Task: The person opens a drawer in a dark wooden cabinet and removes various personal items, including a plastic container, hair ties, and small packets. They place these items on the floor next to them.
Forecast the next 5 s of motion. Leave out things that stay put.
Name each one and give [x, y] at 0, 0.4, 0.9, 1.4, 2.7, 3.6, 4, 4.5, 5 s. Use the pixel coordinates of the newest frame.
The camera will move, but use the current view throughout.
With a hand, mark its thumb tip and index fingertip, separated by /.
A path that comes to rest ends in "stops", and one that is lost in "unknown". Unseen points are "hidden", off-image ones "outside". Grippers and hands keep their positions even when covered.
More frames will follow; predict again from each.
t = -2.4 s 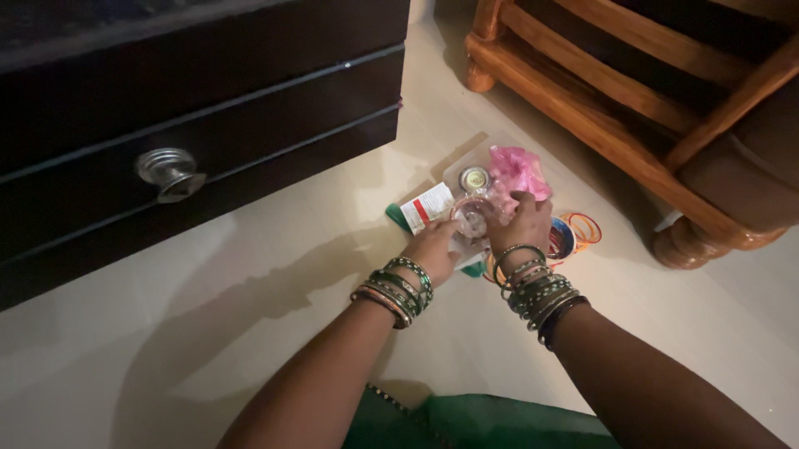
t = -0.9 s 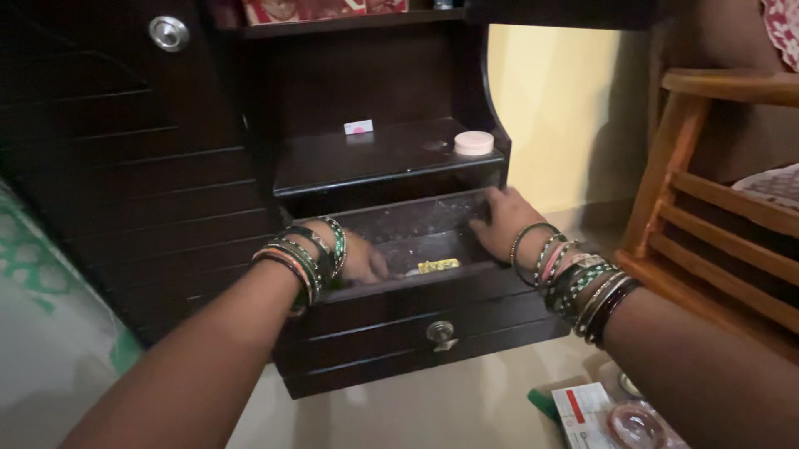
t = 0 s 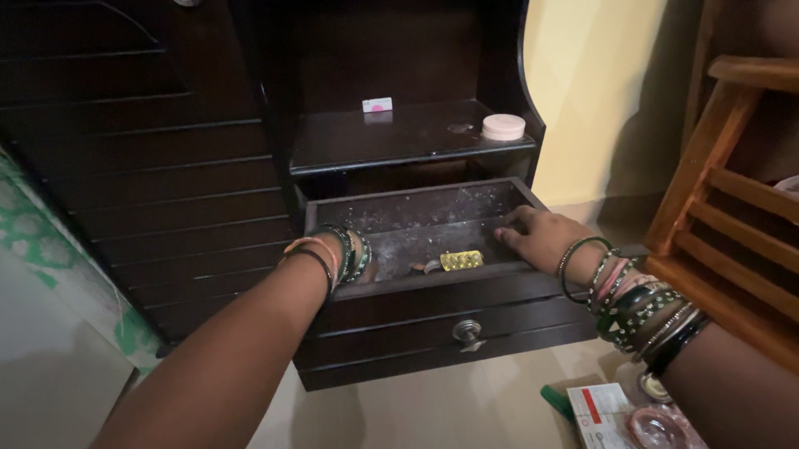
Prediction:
round clear plastic container with silvery contents: hidden [392, 262] [488, 218] [646, 214] [573, 432] outside outside outside outside
left hand: [375, 305]/[365, 276] [397, 276]/[378, 240] [487, 203]/[463, 207] [621, 205]/[593, 182] [564, 440]/[555, 421] outside outside/[545, 432] [642, 300]/[666, 278] [423, 281]/[413, 260]
right hand: [500, 232]/[514, 223] [495, 234]/[506, 226] [527, 206]/[527, 202] [673, 195]/[656, 180] [585, 439]/[580, 434] outside [566, 448]/outside [677, 280]/[700, 250] [536, 215]/[540, 188]

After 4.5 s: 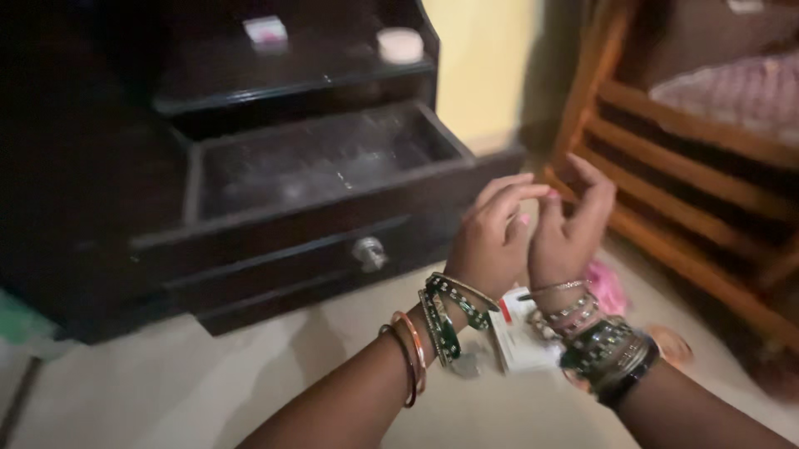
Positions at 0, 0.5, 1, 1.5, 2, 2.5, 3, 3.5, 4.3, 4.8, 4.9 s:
peach paisley envelope: hidden hidden hidden hidden [329, 175] [361, 133] [438, 110] [622, 173] [573, 337] stops
left hand: [519, 215]/[539, 189] [315, 221]/[307, 201] [254, 244]/[263, 233] [263, 247]/[266, 232] [316, 173]/[318, 164] [314, 151]/[316, 141] [369, 108]/[362, 77] [530, 233]/[551, 186] [499, 347]/[511, 319] stops
right hand: [554, 192]/[573, 158] [421, 136]/[425, 105] [386, 179]/[399, 168] [391, 171]/[406, 158] [378, 179]/[406, 154] [430, 135]/[428, 141] [496, 131]/[498, 123] [638, 224]/[642, 217] [585, 345]/[584, 338] [593, 358]/[604, 363] [579, 332]/[588, 336]

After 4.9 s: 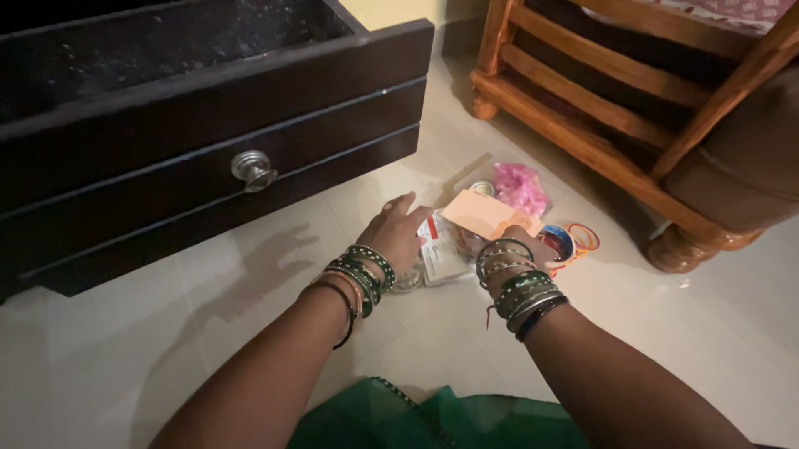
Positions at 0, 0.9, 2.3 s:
peach paisley envelope: [491, 218] [454, 202] [454, 202]
yellow and silver pill blister pack: [183, 69] [183, 69] [219, 53]
left hand: [419, 242]/[429, 209] outside [246, 89]/[273, 78]
right hand: [496, 210]/[506, 211] outside outside

